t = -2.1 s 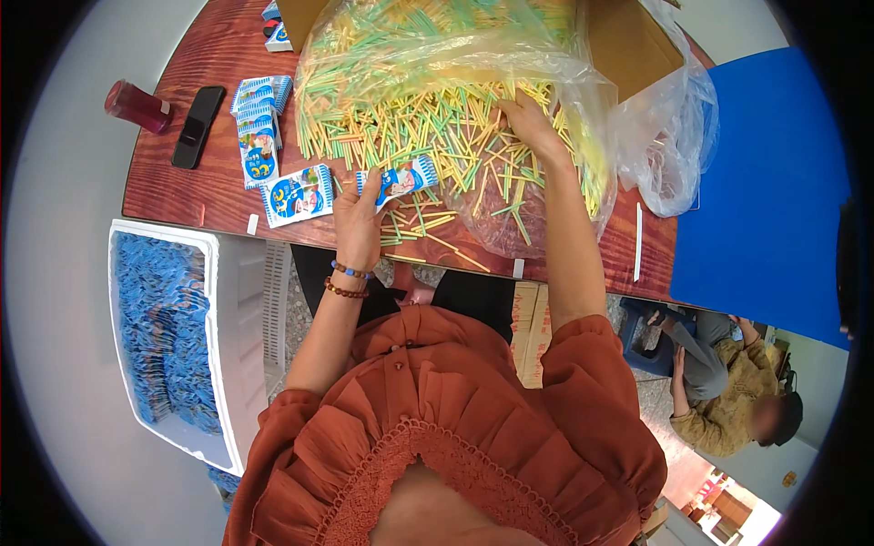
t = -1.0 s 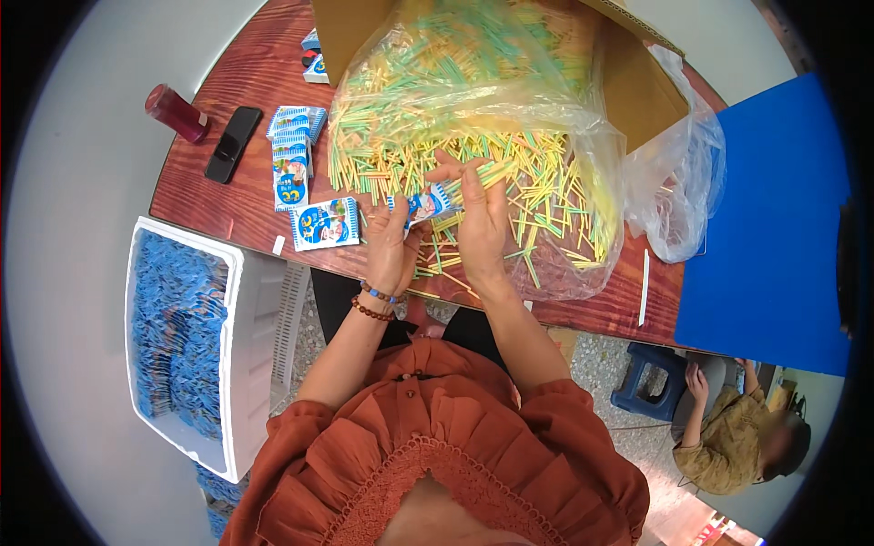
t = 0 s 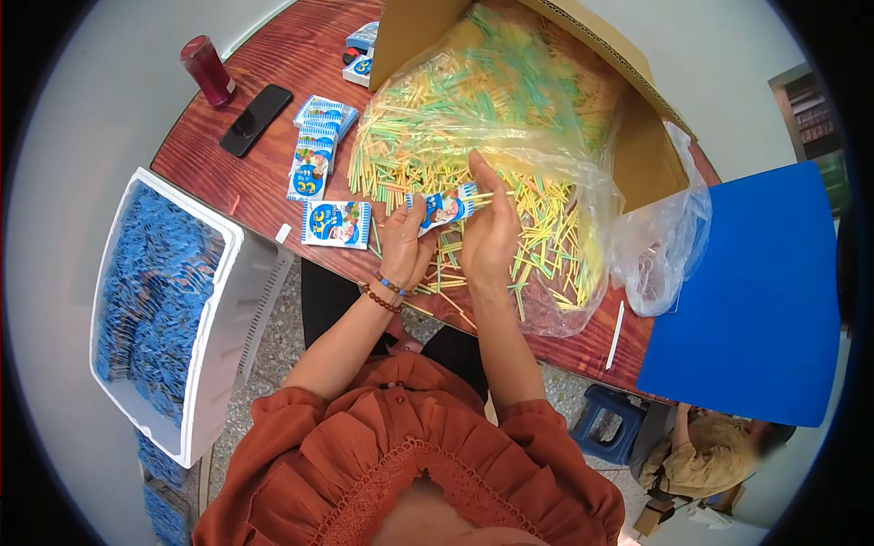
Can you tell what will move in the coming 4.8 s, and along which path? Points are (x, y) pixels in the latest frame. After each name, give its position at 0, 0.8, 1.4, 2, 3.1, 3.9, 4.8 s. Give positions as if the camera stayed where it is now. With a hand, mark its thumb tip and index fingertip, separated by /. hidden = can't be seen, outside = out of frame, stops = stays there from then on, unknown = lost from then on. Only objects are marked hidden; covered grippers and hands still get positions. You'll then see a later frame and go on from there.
blue and white candy packet: (442, 207) (421, 180) (345, 166) (300, 167) (304, 179) stops
blue and white candy packet: (336, 224) (336, 224) (336, 224) (336, 224) (358, 213) (429, 232) (432, 235)
left hand: (414, 196)/(434, 198) (392, 186)/(407, 173) (333, 184)/(332, 166) (286, 164)/(287, 155) (343, 198)/(340, 189) (420, 220)/(423, 218) (411, 216)/(423, 226)
right hand: (500, 189)/(482, 161) (428, 187)/(431, 168) (354, 168)/(348, 161) (318, 150)/(318, 152) (382, 192)/(381, 194) (447, 233)/(445, 238) (465, 248)/(461, 239)

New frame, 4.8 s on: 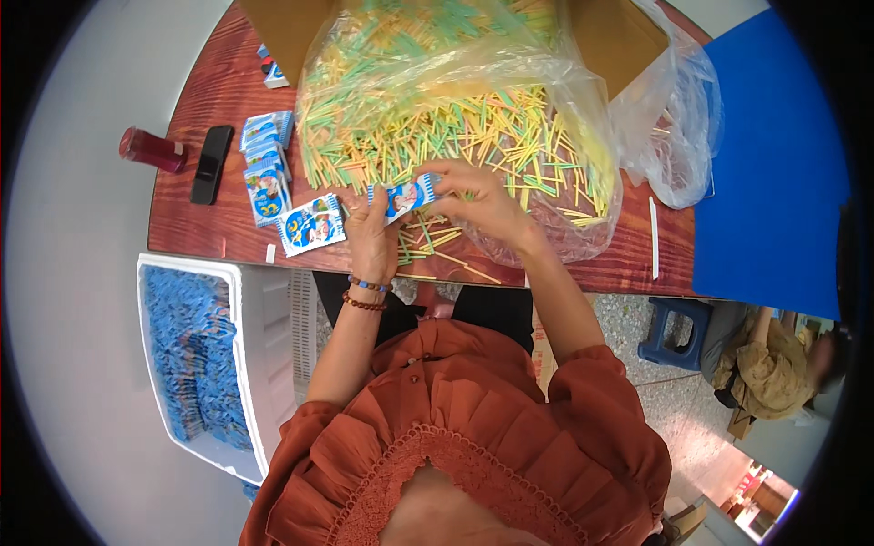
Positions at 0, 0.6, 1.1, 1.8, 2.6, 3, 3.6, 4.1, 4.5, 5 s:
blue and white candy packet: (403, 198) (401, 201) (402, 197) (412, 194) (404, 178) (380, 154) (326, 158) (274, 195) (274, 201) (266, 208)
blue and white candy packet: (311, 225) (311, 225) (311, 225) (311, 225) (311, 225) (311, 225) (311, 225) (311, 225) (314, 223) (331, 209)
bunch of yellow and green candy straws: hidden hidden (517, 128) (475, 153) (427, 161) hidden hidden hidden hidden hidden
left hand: (376, 187)/(393, 192) (371, 196)/(387, 199) (373, 194)/(389, 195) (380, 190)/(401, 191) (371, 177)/(392, 170) (348, 167)/(368, 148) (312, 180)/(314, 168) (273, 214)/(257, 204) (278, 208)/(253, 200) (323, 196)/(315, 184)
right hand: (440, 200)/(433, 191) (510, 96)/(514, 92) (516, 115)/(506, 116) (482, 141)/(467, 130) (439, 148)/(415, 132) (413, 137)/(401, 107) (331, 142)/(332, 145) (277, 182)/(290, 183) (327, 208)/(338, 192) (346, 193)/(350, 190)

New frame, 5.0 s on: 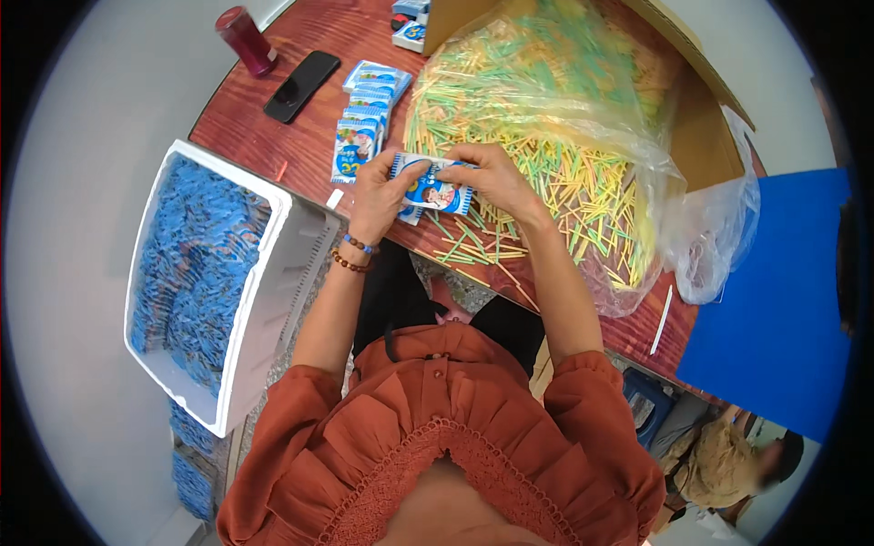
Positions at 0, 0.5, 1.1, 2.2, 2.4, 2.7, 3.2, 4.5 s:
blue and white candy packet: (432, 184) (472, 189) (477, 192) (509, 223) (516, 226) (501, 217) (492, 213) (495, 210)
left hand: (421, 169)/(417, 154) (453, 178)/(454, 182) (463, 177)/(466, 174) (489, 196)/(496, 211) (493, 199)/(499, 219) (481, 194)/(489, 203) (469, 193)/(479, 199) (470, 189)/(478, 194)
right hand: (445, 176)/(446, 175) (489, 184)/(490, 185) (494, 191)/(488, 189) (506, 244)/(501, 224) (525, 248)/(517, 233) (593, 209)/(596, 221) (584, 193)/(594, 209) (588, 177)/(595, 178)

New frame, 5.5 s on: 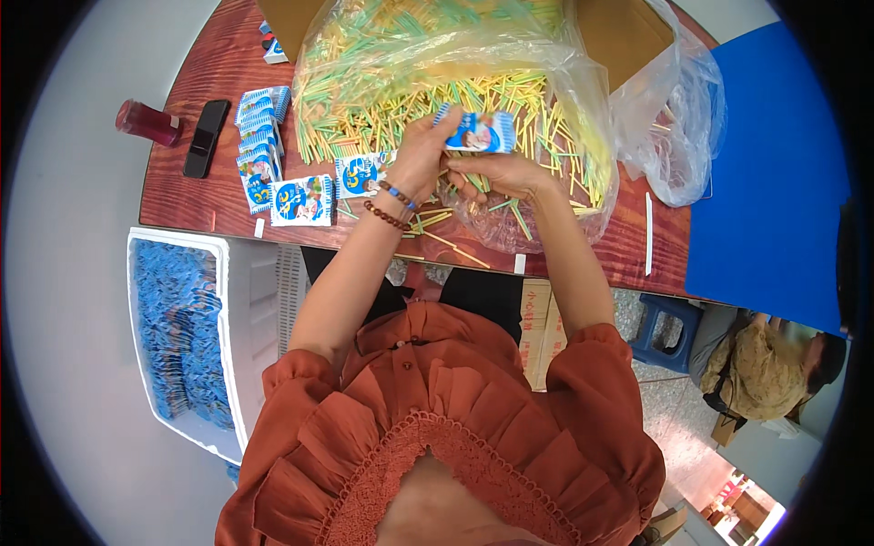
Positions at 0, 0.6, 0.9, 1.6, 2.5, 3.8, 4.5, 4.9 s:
blue and white candy packet: (475, 131) (397, 118) (400, 138) (409, 148) (418, 141) (379, 119) (253, 184) (261, 192)
bunch of yellow and green candy straws: (474, 177) (451, 149) (472, 135) (472, 125) (462, 117) hidden hidden hidden
left hand: (450, 107)/(465, 119) (384, 123)/(417, 117) (372, 133)/(391, 133) (378, 141)/(397, 144) (387, 134)/(402, 134) (350, 133)/(368, 114) (258, 210)/(236, 203) (273, 205)/(245, 195)
right hand: (450, 166)/(447, 172) (446, 137)/(423, 134) (470, 118)/(443, 120) (471, 106)/(442, 108) (451, 107)/(429, 93) (407, 123)/(401, 114) (254, 172)/(264, 166) (374, 161)/(381, 146)

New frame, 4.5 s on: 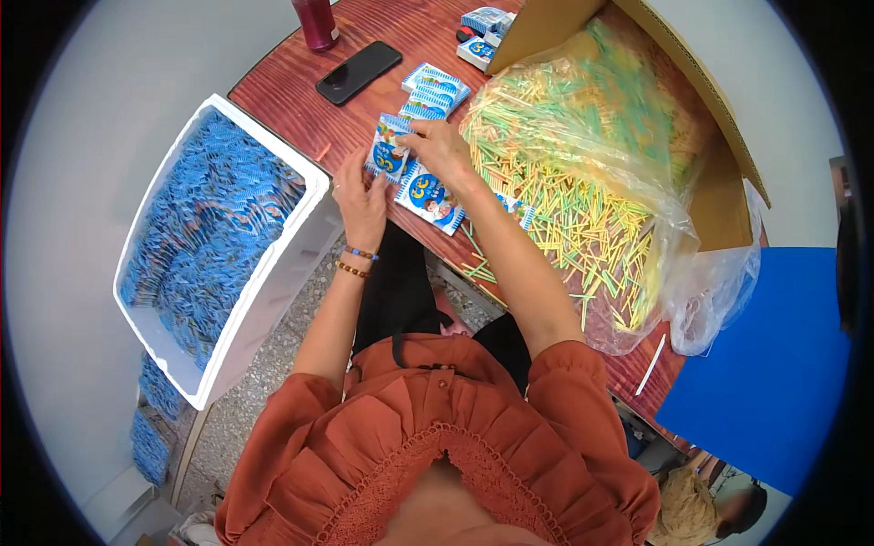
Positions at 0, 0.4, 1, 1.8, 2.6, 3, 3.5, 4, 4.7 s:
blue and white candy packet: (511, 210) (492, 210) (542, 225) (556, 233) (556, 238) (547, 233) (556, 230) (554, 225) (565, 225)
bunch of yellow and green candy straws: hidden hidden hidden hidden hidden (597, 195) (600, 224) (602, 221) (612, 224)
left hand: (380, 173)/(362, 152) (391, 177)/(372, 151) (521, 202)/(519, 192) (517, 202)/(521, 212) (513, 207)/(510, 225) (506, 206)/(510, 217) (512, 203)/(517, 220) (510, 201)/(514, 216) (521, 195)/(532, 202)
right hand: (401, 139)/(408, 139) (505, 202)/(515, 194) (538, 222)/(542, 218) (586, 235)/(580, 226) (583, 202)/(601, 197) (591, 200)/(592, 202) (601, 219)/(593, 208) (603, 211)/(595, 208) (609, 221)/(590, 202)

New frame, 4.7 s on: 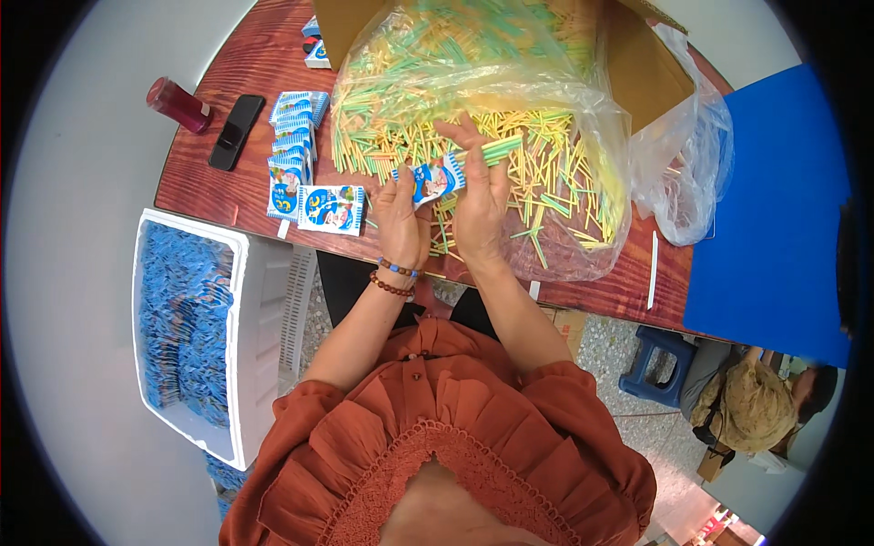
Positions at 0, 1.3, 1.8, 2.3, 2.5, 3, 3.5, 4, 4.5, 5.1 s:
blue and white candy packet: (433, 180) (336, 193) (288, 189) hidden hidden hidden hidden hidden hidden hidden
stack of blue and white candy packets: (291, 152) (291, 152) (291, 152) (300, 156) (298, 160) (278, 195) (273, 200) (270, 205) (276, 186) (186, 252)
left hand: (401, 169)/(417, 169) (332, 201)/(332, 190) (305, 206)/(265, 187) (315, 191)/(263, 179) (316, 191)/(266, 180) (307, 199)/(257, 196) (307, 195)/(240, 210) (291, 197)/(243, 200) (306, 192)/(247, 194) (215, 261)/(163, 271)
right hand: (482, 150)/(457, 141) (347, 176)/(343, 175) (293, 159)/(299, 148) (304, 123)/(310, 108) (299, 131)/(299, 124) (275, 169)/(274, 162) (266, 177)/(273, 175) (269, 231)/(262, 184) (272, 200)/(272, 177) (193, 276)/(183, 246)

